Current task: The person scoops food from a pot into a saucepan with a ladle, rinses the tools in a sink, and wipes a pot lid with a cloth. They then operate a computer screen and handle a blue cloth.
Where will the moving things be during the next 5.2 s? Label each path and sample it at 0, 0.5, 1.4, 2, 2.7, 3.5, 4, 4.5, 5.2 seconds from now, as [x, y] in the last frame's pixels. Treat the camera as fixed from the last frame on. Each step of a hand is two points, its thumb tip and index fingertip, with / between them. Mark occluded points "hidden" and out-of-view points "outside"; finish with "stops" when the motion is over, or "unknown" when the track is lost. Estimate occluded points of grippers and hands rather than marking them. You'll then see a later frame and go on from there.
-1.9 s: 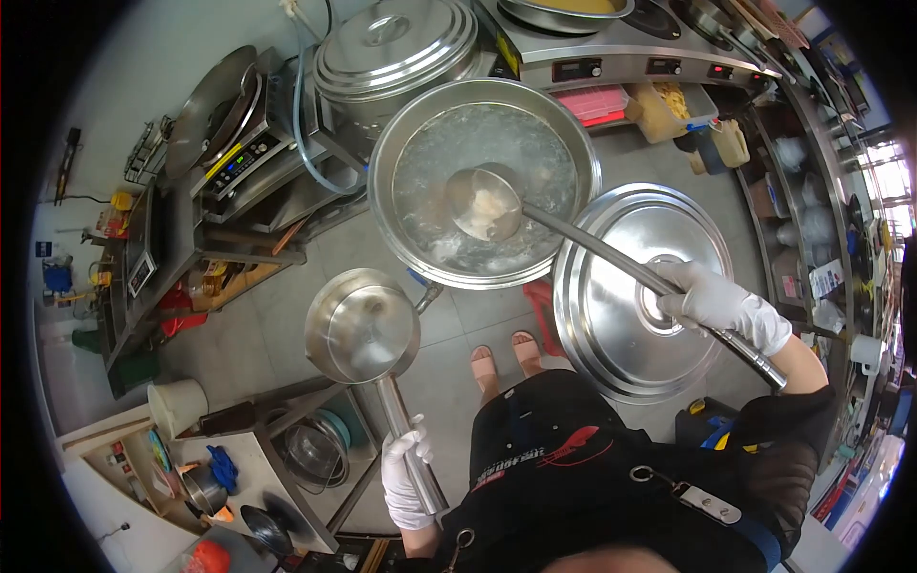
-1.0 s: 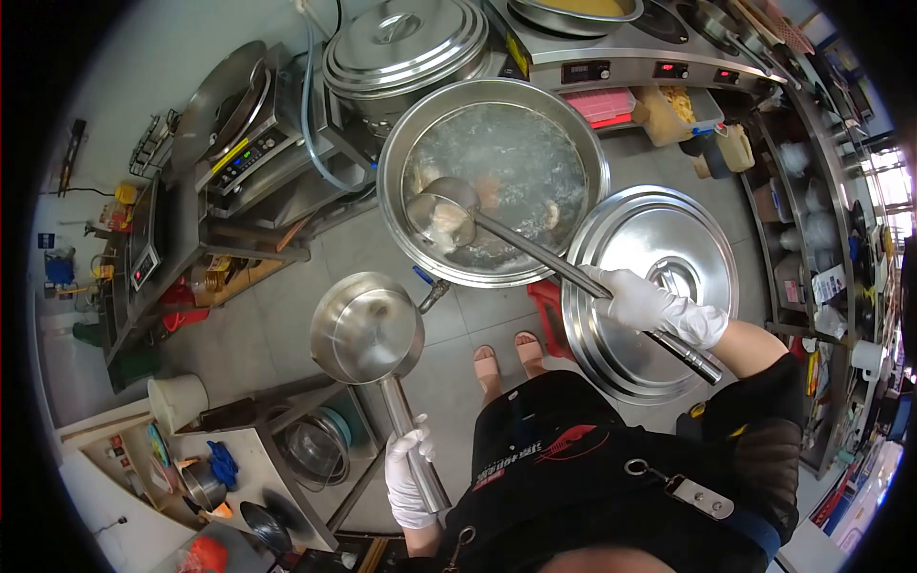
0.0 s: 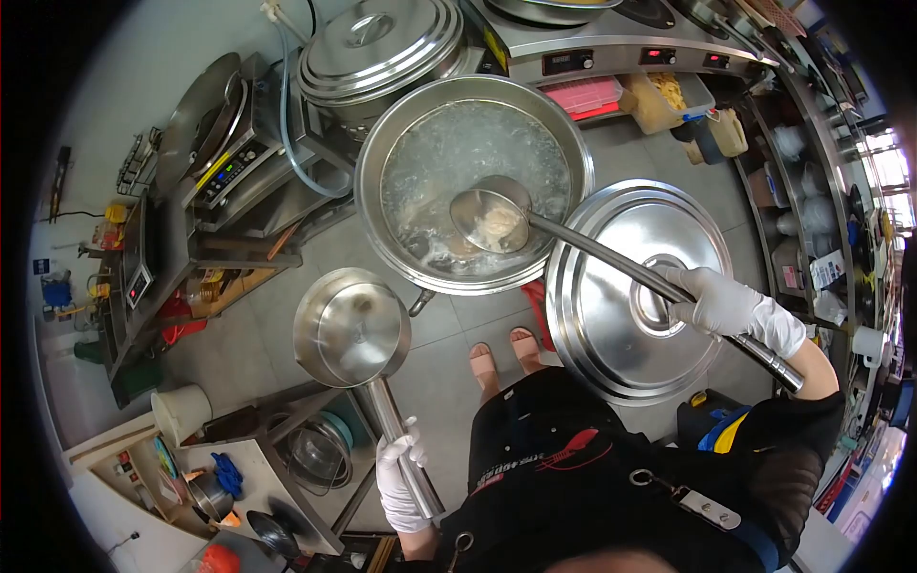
long-handled steel ladle: [590, 246] [582, 262] [544, 219] [530, 247] [573, 245] [582, 252] [559, 268] [555, 235] [527, 225]
steel saucepan: [355, 337] [362, 334] [353, 351] [356, 358] [355, 360] [358, 352] [359, 353] [357, 354] [325, 372]
pale chunk of meat: [497, 225] [490, 244] [441, 193] [436, 226] [472, 224] [488, 226] [468, 251] [444, 213] [418, 201]
left hand: [405, 439]/[411, 420] [412, 437]/[419, 419] [404, 448]/[411, 429] [408, 454]/[414, 436] [406, 456]/[413, 438] [406, 451]/[414, 432] [407, 451]/[415, 432] [409, 454]/[415, 433] [379, 466]/[386, 446]
right hand: [680, 316]/[654, 279] [663, 315]/[640, 280] [627, 284]/[599, 250] [597, 300]/[575, 269] [663, 317]/[633, 286] [662, 315]/[637, 280] [653, 322]/[623, 301] [649, 299]/[627, 291] [644, 324]/[618, 296]

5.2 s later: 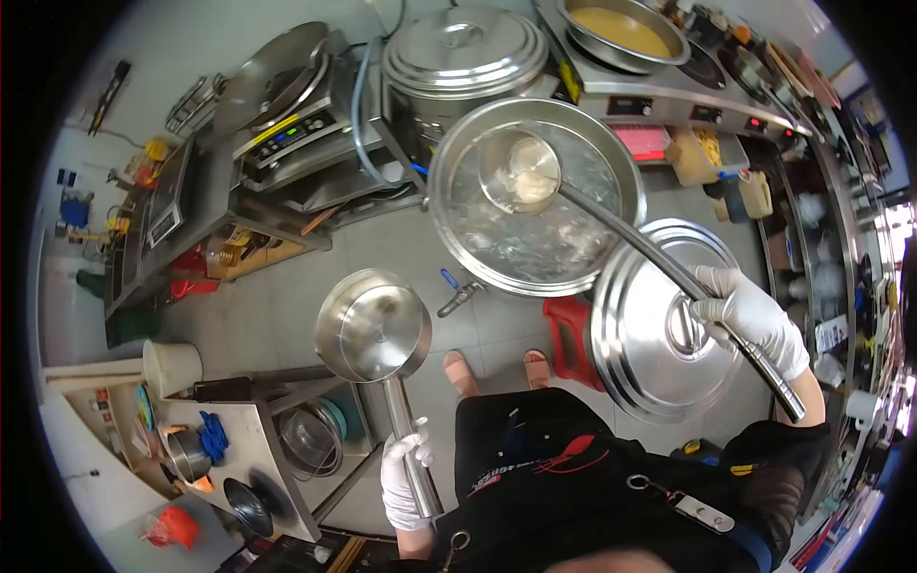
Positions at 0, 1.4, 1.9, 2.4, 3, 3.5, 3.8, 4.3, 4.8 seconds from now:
long-handled steel ladle: [616, 223] [106, 293] [96, 289] [86, 279] [93, 282] [94, 284] [87, 299] [99, 344] [128, 336]
steel saucepan: [375, 335] [136, 336] [117, 342] [108, 348] [106, 339] [99, 312] [99, 294] [109, 304] [135, 294]
pale chunk of meat: [530, 185] [102, 322] [93, 306] [83, 290] hidden hidden hidden hidden hidden
left hand: [412, 439]/[421, 421] [147, 345]/[151, 341] [123, 349]/[127, 346] [113, 351]/[116, 349] [106, 345]/[109, 344] [101, 330]/[104, 327] [102, 318]/[104, 314] [110, 323]/[114, 321] [133, 307]/[140, 308]
right hand: [698, 313]/[678, 291] [105, 276]/[110, 278] [98, 281]/[100, 281] [91, 278]/[91, 276] [99, 285]/[98, 281] [97, 288]/[98, 287] [90, 315]/[92, 313] [101, 357]/[103, 357] [131, 371]/[133, 354]

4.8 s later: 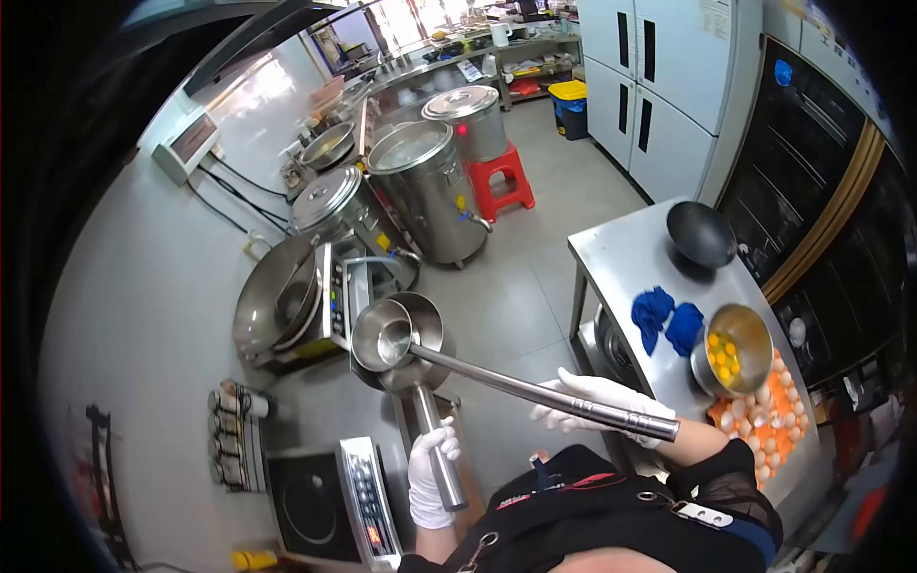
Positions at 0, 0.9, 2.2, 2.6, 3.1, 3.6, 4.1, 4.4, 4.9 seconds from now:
long-handled steel ladle: [484, 377] [414, 157] [439, 120] [443, 122] [479, 110] [504, 109] [508, 113] [511, 115] [500, 104]
steel saucepan: [408, 367] [376, 153] [418, 125] [425, 126] [450, 113] [472, 116] [476, 120] [476, 122] [469, 109]
large steel pot lid: [460, 102] [460, 102] [406, 145] stops
steel bucket of white noodles: [477, 135] [477, 135] [477, 135] [477, 135] [477, 135] [470, 131] [469, 126] [469, 123] [467, 112]
left hand: [440, 432]/[448, 421] [382, 173]/[388, 176] [455, 109]/[451, 118] [466, 107]/[461, 117] [490, 99]/[484, 107] [509, 100]/[504, 108] [514, 104]/[509, 112] [514, 106]/[509, 114] [507, 95]/[502, 102]
right hand: [564, 369]/[533, 397] [478, 103]/[476, 109] [398, 132]/[395, 135] [396, 144]/[390, 145] [460, 131]/[463, 137] [450, 125]/[451, 130] [450, 126]/[449, 129] [450, 127]/[448, 129] [504, 130]/[506, 136]

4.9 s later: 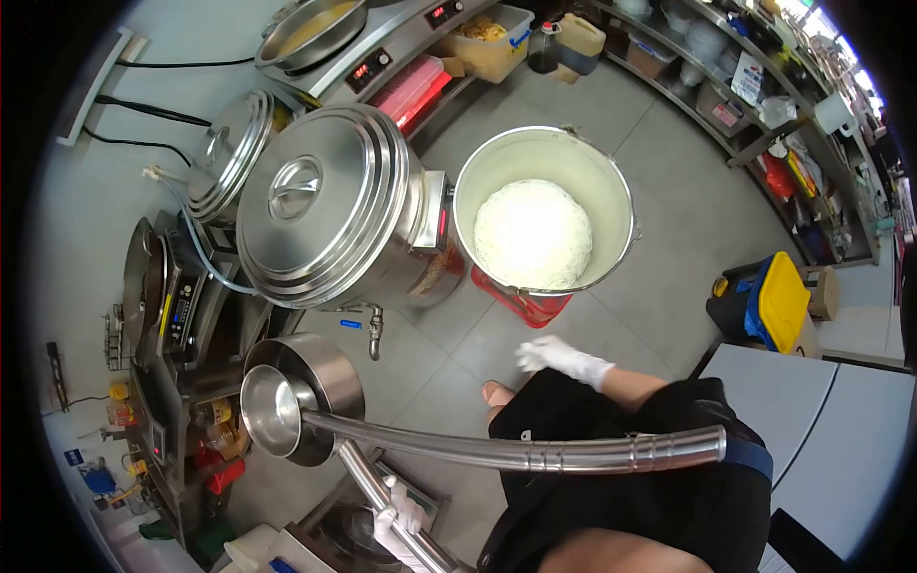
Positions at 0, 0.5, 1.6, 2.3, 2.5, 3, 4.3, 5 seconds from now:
long-handled steel ladle: [430, 446] [498, 439] [634, 403] [693, 317] [693, 288] [691, 273] [683, 299] [677, 298]
steel saucepan: [318, 405] [352, 426] [596, 513] [687, 335] [718, 296] [743, 317] [635, 363] [615, 355]
steel bucket of white noodles: [543, 212] [543, 212] [546, 267] stops
red plastic stool: [527, 302] [527, 302] [572, 333] [560, 260] stops
left hand: [387, 511]/[391, 480] [495, 522]/[480, 483] [677, 531]/[657, 505] [755, 408]/[724, 387] [773, 379]/[741, 359] [794, 362]/[760, 350] [757, 372]/[720, 367] [749, 375]/[712, 369]
right hand: [527, 338]/[521, 344] [651, 182]/[646, 190] [609, 278]/[604, 259] [626, 162]/[621, 171] [594, 141]/[592, 149] [562, 121]/[563, 136] [439, 192]/[445, 206] [439, 192]/[444, 206]

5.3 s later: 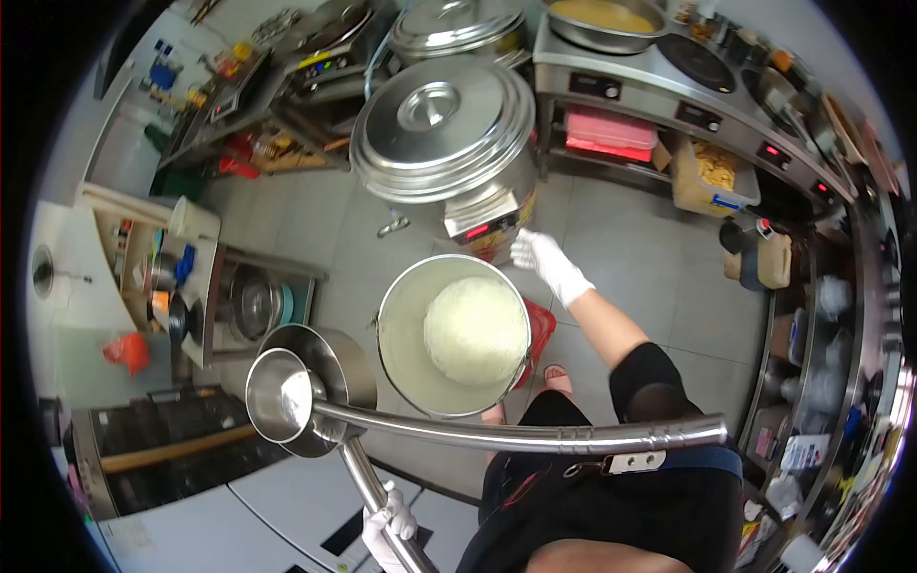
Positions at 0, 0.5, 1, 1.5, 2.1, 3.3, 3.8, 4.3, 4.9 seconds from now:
long-handled steel ladle: [430, 431] [468, 413] [593, 378] [733, 120] [811, 101] [684, 63] [684, 63] [684, 63] hidden
steel saucepan: [330, 394] [368, 320] [495, 206] [539, 134] [679, 109] [696, 57] stops
small yellow food scrap: hidden hidden hidden hidden hidden [735, 81] hidden hidden [562, 452]
left hand: [381, 510]/[388, 482] [385, 463]/[398, 443] [458, 406]/[479, 384] [563, 276]/[569, 259] [701, 183]/[701, 182] [687, 41]/[696, 65] [647, 202]/[649, 214] [644, 305]/[646, 310] [551, 512]/[557, 502]
right hand: [519, 231]/[514, 240] [559, 532]/[548, 531] [608, 546]/[624, 504] [821, 240]/[781, 218] [870, 191]/[844, 176] [739, 88]/[738, 87] [731, 89]/[730, 90] [736, 160]/[732, 159] [568, 452]/[558, 452]

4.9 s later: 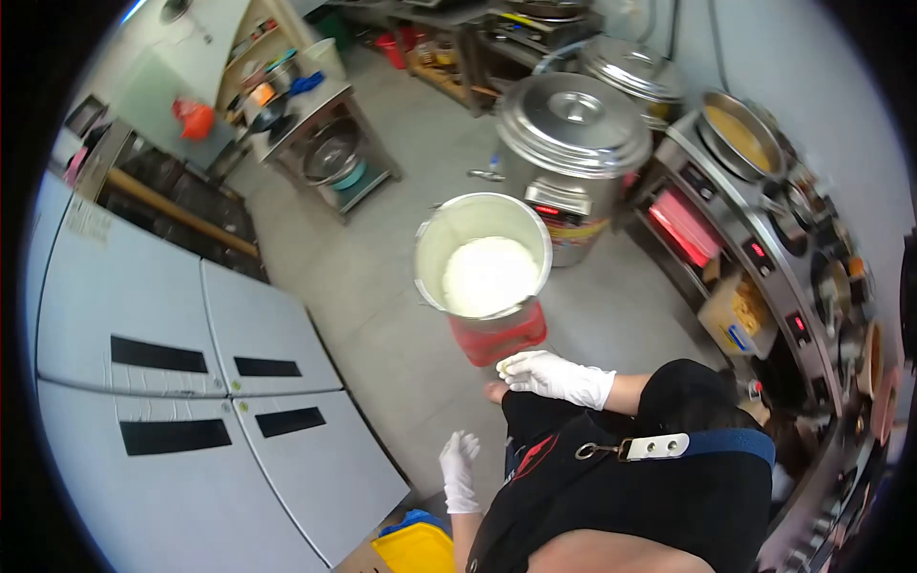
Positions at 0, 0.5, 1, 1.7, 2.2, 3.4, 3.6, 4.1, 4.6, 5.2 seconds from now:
small yellow food scrap: [504, 368] [333, 283] [358, 180] [407, 45] [407, 18] outside outside outside hidden hidden
left hand: [453, 434]/[461, 433] [325, 395]/[334, 399] [288, 322]/[286, 323] [360, 80]/[363, 83] [370, 40]/[372, 44] [331, 18]/[332, 21] [329, 17]/[330, 20] [329, 18]/[329, 21] outside outside
right hand: [508, 370]/[501, 367] [336, 280]/[333, 282] [361, 179]/[359, 178] [406, 46]/[406, 46] [408, 17]/[408, 18] outside outside outside outside outside

